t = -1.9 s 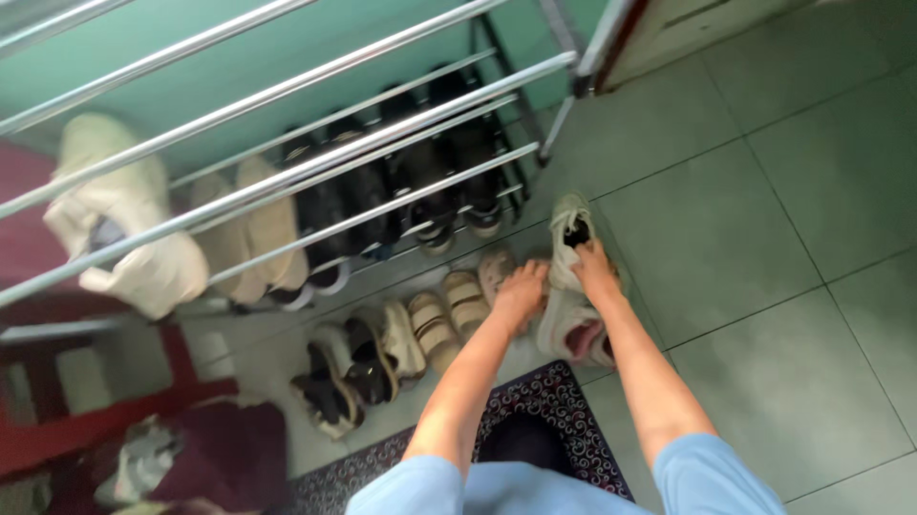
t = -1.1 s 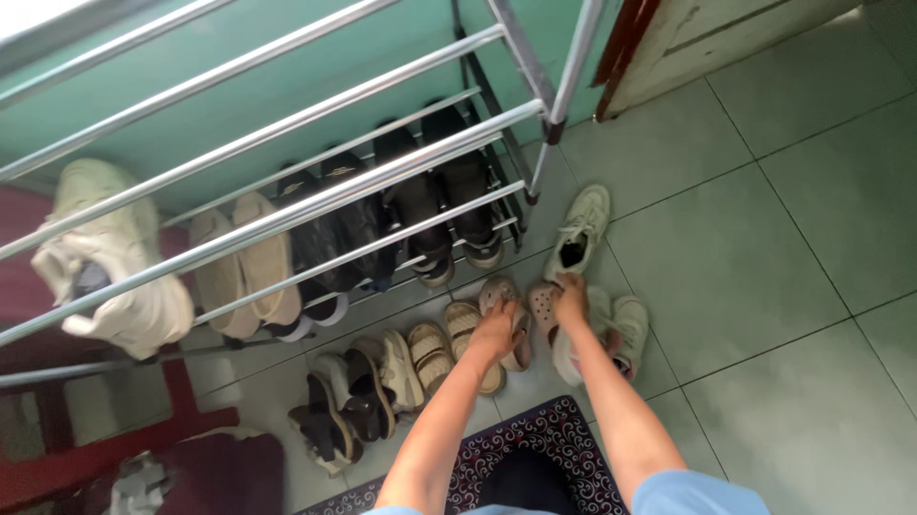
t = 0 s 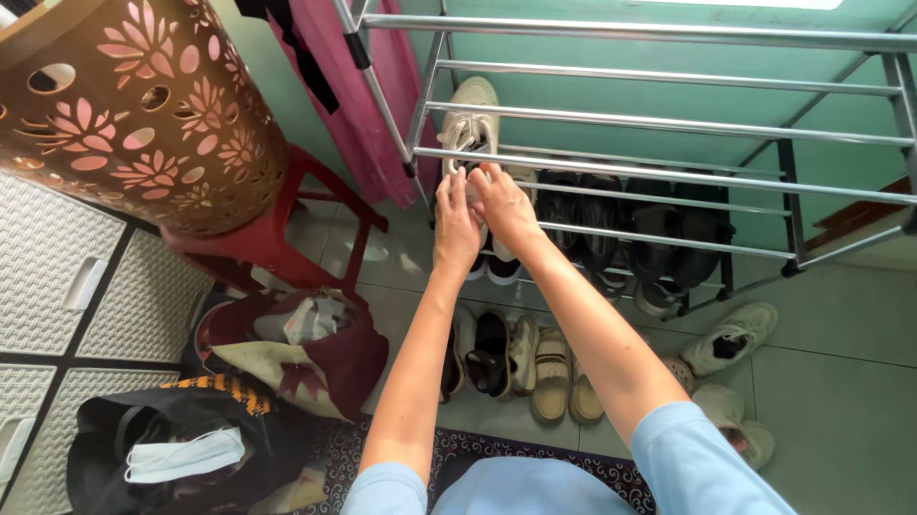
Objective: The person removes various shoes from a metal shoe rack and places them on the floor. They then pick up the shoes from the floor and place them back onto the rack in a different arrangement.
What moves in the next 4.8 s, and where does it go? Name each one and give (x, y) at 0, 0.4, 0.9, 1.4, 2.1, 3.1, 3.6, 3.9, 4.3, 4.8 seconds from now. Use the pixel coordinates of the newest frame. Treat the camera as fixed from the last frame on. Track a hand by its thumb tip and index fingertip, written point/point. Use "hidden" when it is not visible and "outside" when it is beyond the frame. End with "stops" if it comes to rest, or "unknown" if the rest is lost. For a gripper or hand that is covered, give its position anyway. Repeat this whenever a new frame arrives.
white lace-up sneaker: (468, 139) (481, 168) (665, 347) (750, 355) (704, 333) (724, 334) stops
black strap shoe: (699, 229) (699, 229) (699, 229) (699, 229) (699, 229) (703, 216) (720, 302) (743, 382) (823, 417) (796, 424)
left hand: (472, 209)/(459, 169) (486, 232)/(484, 194) (654, 443)/(674, 407) (713, 407)/(735, 379) (650, 381)/(661, 351) (681, 313)/(693, 270) (680, 387)/(690, 340) (697, 460)/(706, 412) (720, 473)/(740, 439) (696, 421)/(706, 398)
right hand: (477, 209)/(470, 176) (498, 231)/(489, 203) (675, 446)/(678, 420) (732, 407)/(739, 387) (691, 369)/(695, 357) (687, 268)/(700, 246) (712, 390)/(723, 378) (720, 457)/(734, 446) (781, 438)/(795, 433) (782, 435)/(794, 430)

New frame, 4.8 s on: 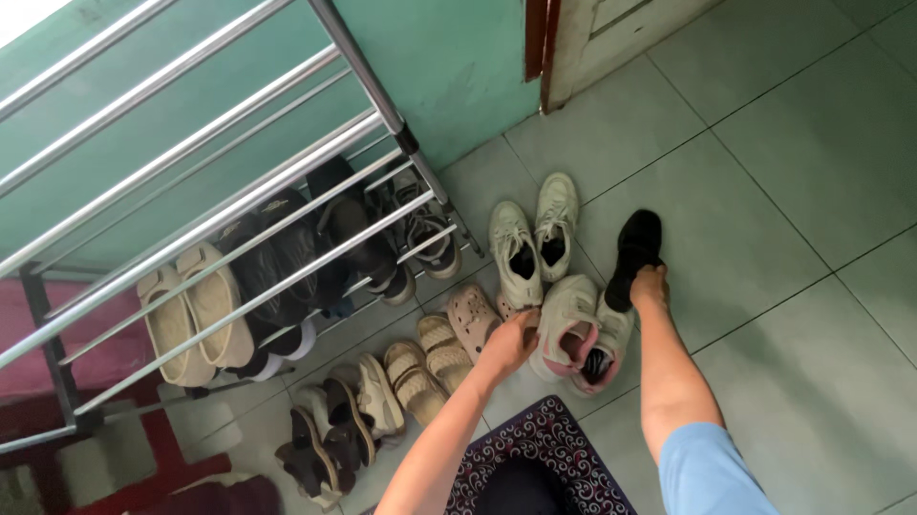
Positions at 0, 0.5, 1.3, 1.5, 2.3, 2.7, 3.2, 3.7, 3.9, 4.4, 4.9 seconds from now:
black strap shoe: (633, 257) (621, 243) stops
black strap shoe: (350, 223) (350, 223) (374, 235) (433, 286) (589, 252) (581, 253) stops
black flat shoe: (299, 255) (299, 255) (299, 255) (299, 255) (299, 255) (299, 255) (299, 255) (309, 219) (332, 250) (438, 340) (450, 323)
left hand: (536, 336)/(534, 308) (463, 294)/(446, 270) (415, 313)/(399, 297) (452, 350)/(442, 336) (555, 334)/(549, 293) (513, 309)/(501, 273) (361, 306)/(327, 280) (357, 319)/(327, 292) (365, 328)/(337, 300) (456, 411)/(438, 370) (442, 374)/(423, 343)
right hand: (634, 272)/(641, 260) (466, 286)/(457, 264) (419, 296)/(414, 280) (469, 363)/(468, 344) (589, 282)/(594, 262) (520, 282)/(512, 263) (361, 289)/(339, 255) (360, 267)/(356, 256) (385, 296)/(378, 286) (484, 382)/(478, 373) (460, 348)/(455, 332)

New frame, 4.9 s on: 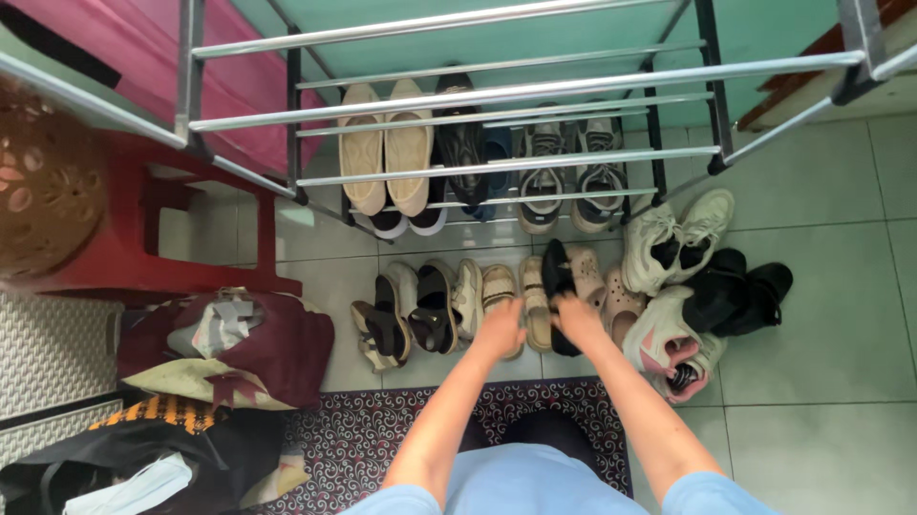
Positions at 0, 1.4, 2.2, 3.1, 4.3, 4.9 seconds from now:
black flat shoe: (460, 140) (496, 282) (516, 302) stops
beige flat shoe: (408, 147) (408, 147) (408, 147) (421, 184) (473, 305) (473, 305)
beige flat shoe: (361, 149) (361, 149) (361, 149) (361, 149) (361, 149) (387, 152)
left hand: (524, 332)/(520, 297) (496, 354)/(503, 312) (474, 328)/(470, 293) (436, 288)/(424, 258) (454, 353)/(449, 320) (434, 343)/(425, 310)
right hand: (550, 319)/(552, 302) (528, 345)/(522, 335) (497, 306)/(501, 290) (468, 242)/(454, 232) (438, 264)/(425, 246) (409, 211)/(404, 194)

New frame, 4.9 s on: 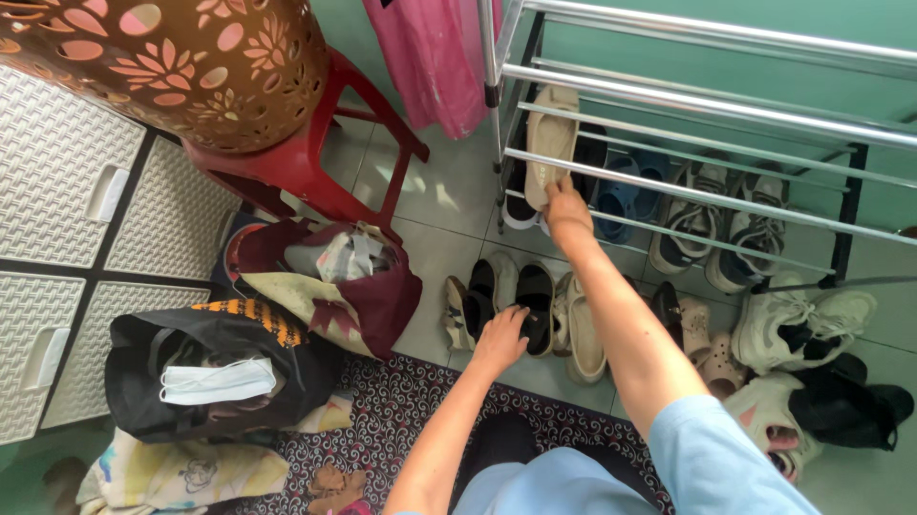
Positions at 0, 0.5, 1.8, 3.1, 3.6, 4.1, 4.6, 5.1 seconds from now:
beige flat shoe: (550, 146) (535, 269) (509, 302) stops
gray running sneaker: (748, 232) (748, 232) (748, 232) (709, 312) (695, 345) (719, 339) stops
gray running sneaker: (688, 216) (688, 216) (688, 216) (688, 216) (688, 216) (688, 216) (676, 217) (677, 275)
left hand: (525, 343)/(525, 308) (513, 354)/(509, 338) (555, 340)/(560, 308) (605, 363)/(622, 331) (611, 377)/(628, 345) (610, 371)/(621, 339) (588, 365)/(596, 332) (591, 370)/(601, 339)
right hand: (546, 208)/(547, 190) (546, 344)/(548, 334) (661, 290)/(669, 269) (713, 372)/(718, 361) (695, 402)/(703, 393) (672, 311)/(690, 287) (659, 255)/(662, 241) (680, 328)/(680, 318)

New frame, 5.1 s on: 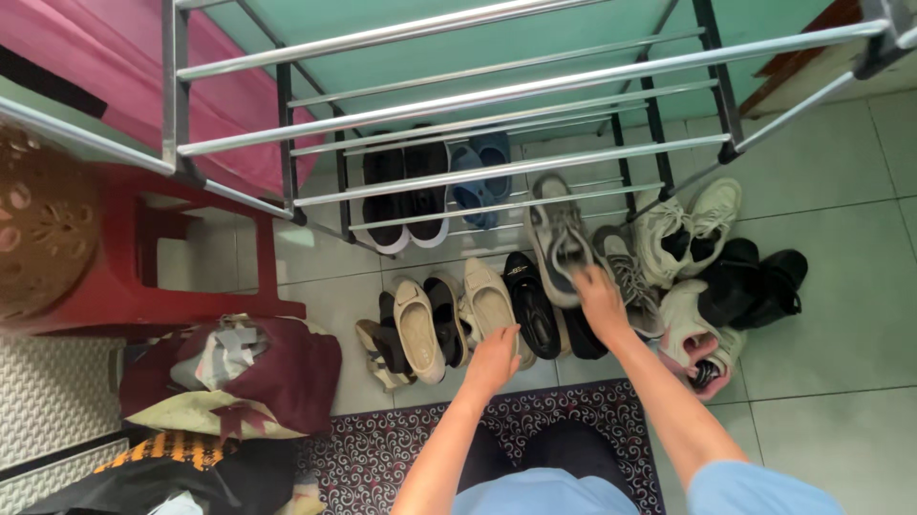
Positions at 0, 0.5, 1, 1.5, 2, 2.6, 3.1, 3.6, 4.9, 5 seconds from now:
gray running sneaker: (559, 239) (580, 284) (574, 287) (582, 280) stops
small blue clog: (473, 186) (473, 186) (473, 186) (473, 186) (469, 184) (460, 234) (479, 270) (486, 313) (494, 294) (495, 295)
left hand: (517, 360)/(516, 327) (541, 365)/(544, 333) (533, 357)/(534, 327) (497, 321)/(491, 289) (469, 339)/(460, 310) (481, 338)/(473, 310) (500, 313)/(494, 279) (502, 335)/(489, 318) (506, 341)/(493, 326) (506, 341)/(493, 328)
right hand: (581, 288)/(577, 279) (600, 347)/(599, 333) (580, 327)/(594, 310) (513, 260)/(506, 242) (494, 230)/(496, 229) (493, 271)/(486, 260) (506, 305)/(497, 291) (499, 313)/(497, 306) (508, 208)/(509, 199) (506, 218)/(508, 209)

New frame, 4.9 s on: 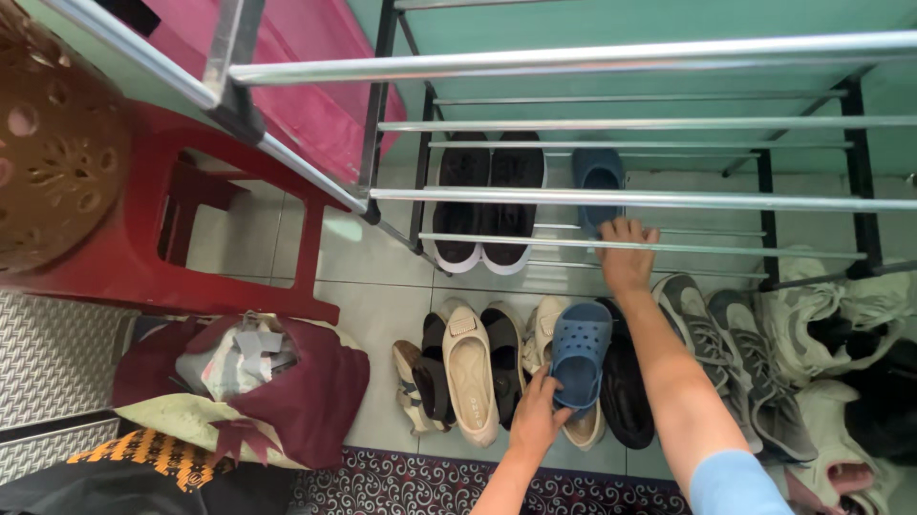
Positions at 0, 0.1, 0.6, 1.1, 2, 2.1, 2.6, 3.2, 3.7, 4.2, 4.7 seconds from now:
small blue clog: (579, 353) (579, 356) (578, 369) (606, 417) (611, 430) (612, 430) (596, 423) stops
small blue clog: (599, 192) (596, 200) (629, 307) (649, 377) (648, 389) (647, 390) (646, 378) stops
black sneaker with white sole: (510, 202) (510, 202) (510, 202) (510, 202) (510, 202) (510, 202) (510, 202) (529, 202) (511, 329) (425, 336) (437, 281)
left hand: (570, 413)/(558, 389) (570, 413)/(557, 392) (575, 403)/(560, 387) (603, 425)/(583, 414) (605, 421)/(588, 391) (601, 420)/(579, 385) (535, 360)/(507, 332) (502, 357)/(477, 327) (497, 385)/(478, 358) (441, 387)/(425, 370) (456, 340)/(435, 320)
right hand: (601, 244)/(604, 233) (598, 256)/(602, 245) (626, 363)/(634, 349) (642, 425)/(655, 410) (640, 426)/(659, 406) (643, 425)/(667, 404) (537, 313)/(543, 275) (524, 253)/(533, 230) (531, 380)/(535, 349) (455, 351)/(444, 319) (464, 305)/(452, 282)

